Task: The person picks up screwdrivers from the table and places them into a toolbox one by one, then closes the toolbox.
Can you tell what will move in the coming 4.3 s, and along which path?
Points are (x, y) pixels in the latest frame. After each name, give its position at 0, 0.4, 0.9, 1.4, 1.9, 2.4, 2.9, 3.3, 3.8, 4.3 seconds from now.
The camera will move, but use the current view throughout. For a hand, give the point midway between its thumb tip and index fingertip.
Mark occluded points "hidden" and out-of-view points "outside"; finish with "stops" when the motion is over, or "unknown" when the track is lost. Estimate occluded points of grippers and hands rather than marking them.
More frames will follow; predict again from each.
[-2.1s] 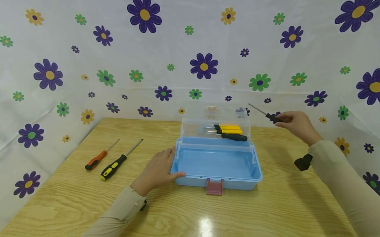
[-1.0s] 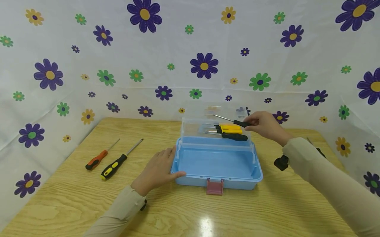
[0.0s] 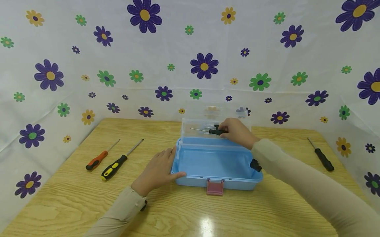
small dark green screwdriver: (211, 131) (208, 131) (204, 131) (202, 130) (202, 132) stops
right hand: (212, 133) (208, 133) (204, 133) (200, 133) (199, 136) (201, 134) (210, 128) (233, 122) (264, 120) (295, 130)

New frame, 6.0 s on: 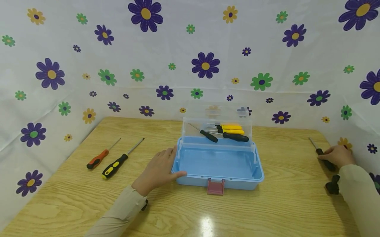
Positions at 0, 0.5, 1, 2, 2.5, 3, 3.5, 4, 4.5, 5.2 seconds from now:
dark green screwdriver: hidden hidden (313, 147) (298, 134) (284, 128) (271, 126) (254, 126) (238, 125) (226, 128) (220, 131)

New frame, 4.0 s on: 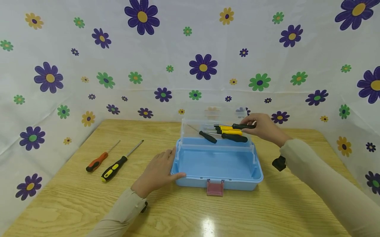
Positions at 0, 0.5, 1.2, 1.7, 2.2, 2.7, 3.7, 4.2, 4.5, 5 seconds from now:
dark green screwdriver: (236, 126) (225, 129) (219, 132) (219, 133) (222, 134) stops
right hand: (233, 128) (223, 129) (218, 131) (220, 131) (222, 133) (222, 138) (224, 139) (229, 135) (235, 129) (250, 131)

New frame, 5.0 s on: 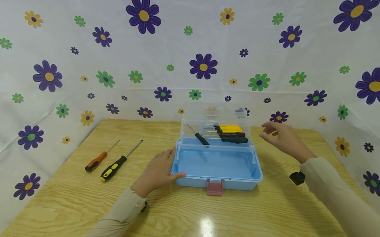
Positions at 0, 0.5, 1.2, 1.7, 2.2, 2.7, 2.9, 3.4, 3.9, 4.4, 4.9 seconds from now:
left hand: (176, 158) (176, 158) (175, 157) (162, 145) (139, 136) (124, 143) (122, 147) (121, 155) (120, 158) (119, 161) (117, 163)
right hand: (250, 131) (244, 155) (242, 160) stops

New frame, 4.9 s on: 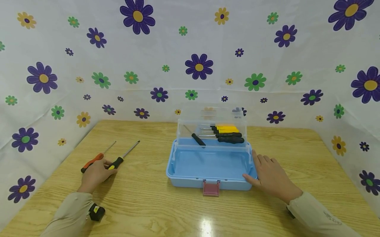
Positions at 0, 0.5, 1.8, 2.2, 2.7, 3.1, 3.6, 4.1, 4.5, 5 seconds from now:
large black and yellow screwdriver: (118, 162) (118, 162) (121, 150) (126, 145) (139, 134) (153, 128) (174, 127) (191, 126) (202, 131) (208, 135)
left hand: (114, 165) (113, 165) (117, 153) (122, 147) (132, 138) (144, 132) (163, 130) (178, 129) (188, 132) (193, 136)

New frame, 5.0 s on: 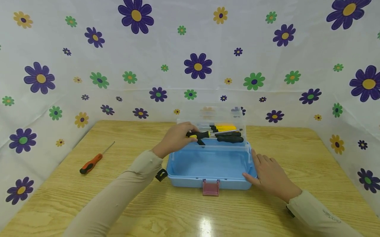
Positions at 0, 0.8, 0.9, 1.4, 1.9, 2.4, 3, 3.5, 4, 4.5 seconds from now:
large black and yellow screwdriver: (207, 134) (210, 140) (211, 141) (212, 140) (213, 139) (213, 142) (213, 143) (216, 143) (211, 143) (209, 143)
left hand: (192, 135) (194, 139) (195, 140) (197, 140) (197, 138) (197, 140) (197, 140) (199, 141) (194, 141) (193, 141)

